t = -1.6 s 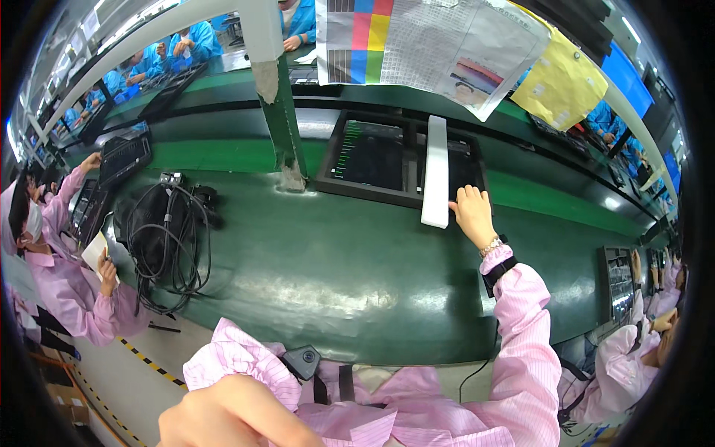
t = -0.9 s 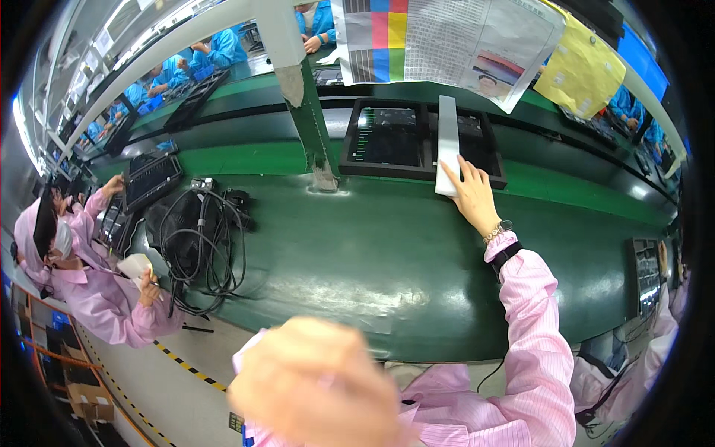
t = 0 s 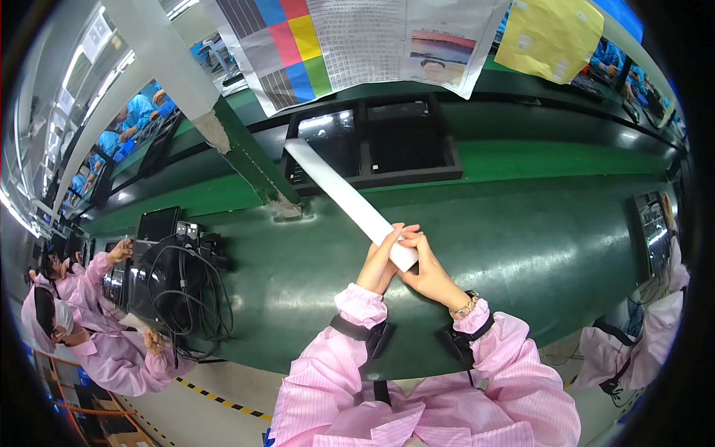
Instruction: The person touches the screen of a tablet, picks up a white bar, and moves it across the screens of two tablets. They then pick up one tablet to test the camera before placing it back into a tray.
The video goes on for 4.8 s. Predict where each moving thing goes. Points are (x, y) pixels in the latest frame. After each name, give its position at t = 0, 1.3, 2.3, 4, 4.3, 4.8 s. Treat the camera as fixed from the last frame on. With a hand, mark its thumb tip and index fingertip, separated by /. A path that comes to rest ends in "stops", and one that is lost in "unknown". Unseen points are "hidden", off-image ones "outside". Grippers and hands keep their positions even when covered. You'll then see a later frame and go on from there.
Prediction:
long white bar: (349, 202) (397, 172) stops
right hand: (401, 267)/(406, 244) (408, 251)/(414, 246) stops

